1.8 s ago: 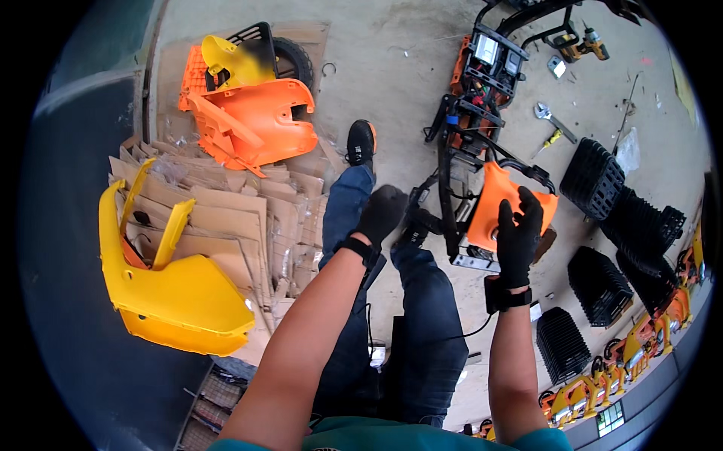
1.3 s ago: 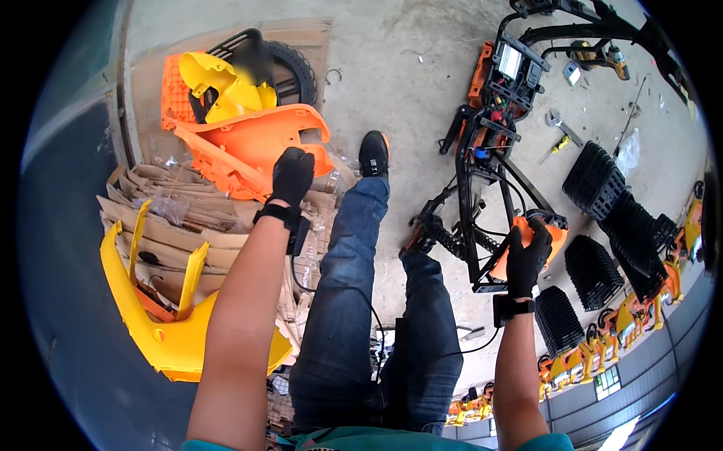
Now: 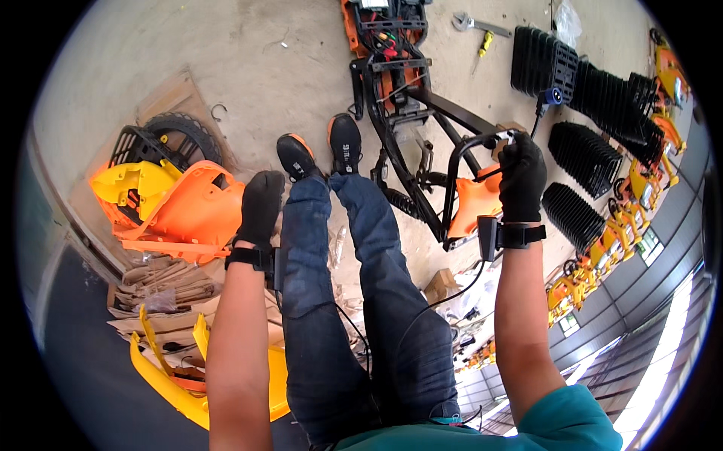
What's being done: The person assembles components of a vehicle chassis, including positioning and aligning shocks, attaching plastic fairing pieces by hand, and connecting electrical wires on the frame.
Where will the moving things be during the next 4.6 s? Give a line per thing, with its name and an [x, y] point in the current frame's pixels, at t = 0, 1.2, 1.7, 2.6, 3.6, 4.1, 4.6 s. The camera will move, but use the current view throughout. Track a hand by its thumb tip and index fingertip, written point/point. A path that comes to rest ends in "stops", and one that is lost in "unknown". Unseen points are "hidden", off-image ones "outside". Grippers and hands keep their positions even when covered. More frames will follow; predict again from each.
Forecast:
orange plastic fairing with tail light: [477, 203] [477, 203] [484, 196] [522, 250] [504, 266] [518, 272] [502, 215]
left hand: [279, 181]/[281, 179] [417, 171]/[419, 165] [467, 152]/[460, 154] [465, 288]/[477, 280] [435, 303]/[440, 299] [452, 308]/[462, 300] [460, 237]/[475, 229]
right hand: [518, 138]/[511, 142] [449, 238]/[444, 232] [443, 233]/[435, 217] [463, 276]/[466, 250] [456, 280]/[455, 253] [457, 290]/[454, 263] [441, 262]/[435, 238]

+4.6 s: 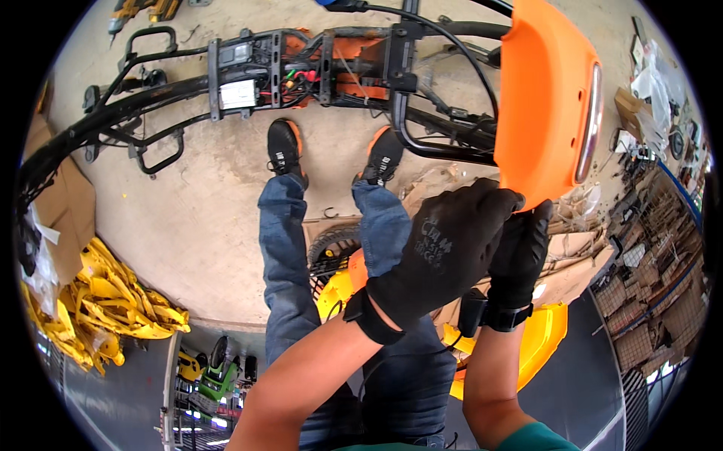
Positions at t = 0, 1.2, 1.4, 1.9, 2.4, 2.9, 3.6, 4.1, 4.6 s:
orange plastic fairing with tail light: [547, 104] [523, 127] stops
thin black electrical wire: [402, 134] [402, 134] [402, 134] [421, 130] [419, 130] stops
left hand: [499, 226]/[512, 198] [280, 160]/[278, 149] [268, 142]/[266, 131] [289, 118]/[295, 105] [300, 151]/[303, 148] [284, 146]/[288, 143] stops
right hand: [545, 207]/[523, 178] [475, 200]/[457, 178] [385, 164]/[377, 151] [408, 131]/[414, 123] [396, 120]/[394, 109] [452, 139]/[437, 138] [520, 161]/[530, 163] [502, 166]/[519, 157] [534, 184]/[537, 175]

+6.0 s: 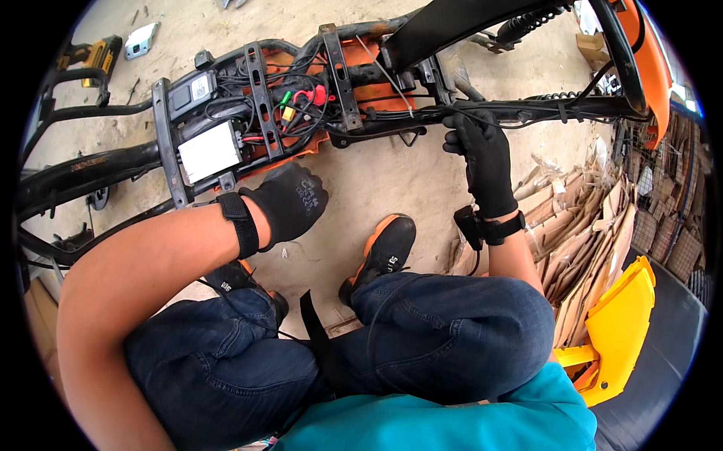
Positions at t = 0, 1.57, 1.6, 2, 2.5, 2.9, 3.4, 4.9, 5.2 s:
thin black electrical wire: [480, 120] [465, 121] [462, 120] [466, 119] [466, 119] [464, 118] [464, 116] [458, 119] [459, 120]
left hand: [303, 207]/[305, 204] [307, 204]/[309, 202] [307, 204]/[310, 202] [298, 148]/[308, 133] [283, 141]/[285, 115] [287, 149]/[296, 122] [299, 147]/[299, 129] [300, 128]/[307, 118] [301, 126]/[307, 119]
right hand: [466, 116]/[458, 107] [443, 121]/[436, 118] [444, 120]/[437, 118] [412, 141]/[405, 146] [323, 150]/[317, 121] [319, 141]/[313, 122] [311, 145]/[314, 130] [400, 117]/[398, 125] [383, 127]/[381, 136]

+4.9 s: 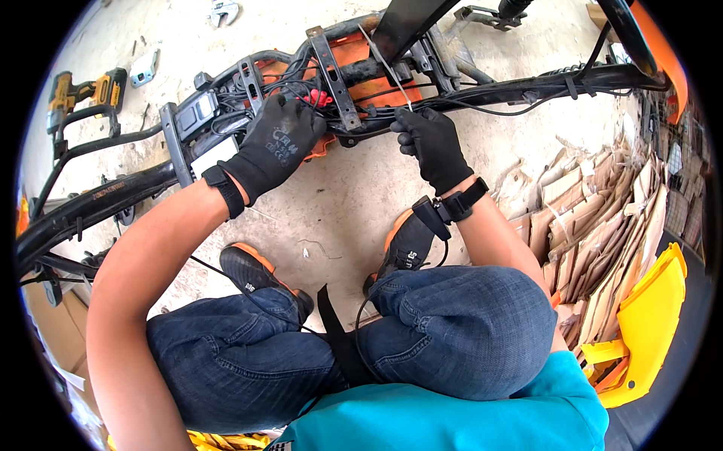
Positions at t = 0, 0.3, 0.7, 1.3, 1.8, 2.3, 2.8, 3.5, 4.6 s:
thin black electrical wire: [463, 105] [464, 106] [461, 102] [463, 83] [481, 59] [479, 58] [473, 50] stops
left hand: [302, 133]/[308, 123] [304, 132]/[308, 124] [305, 128]/[307, 123] [305, 132]/[308, 124] [303, 135]/[313, 122] [379, 124]/[395, 110] [411, 112]/[406, 102] [407, 112]/[412, 101] [412, 116]/[411, 104]
right hand: [401, 111]/[401, 118] [385, 122]/[385, 131] [391, 114]/[390, 124] [400, 116]/[396, 125] [416, 110]/[415, 118] [427, 107]/[423, 116] [421, 115]/[412, 113] [413, 113]/[408, 115] [441, 93]/[435, 95]

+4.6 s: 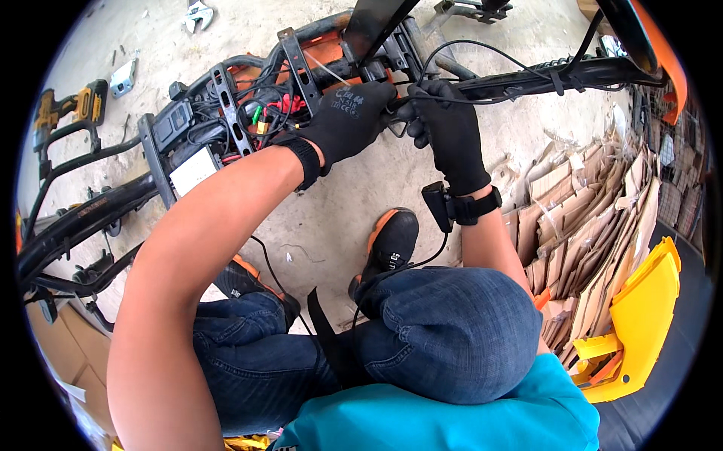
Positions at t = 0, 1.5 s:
right hand: [417, 91]/[411, 93] [408, 104]/[408, 109]

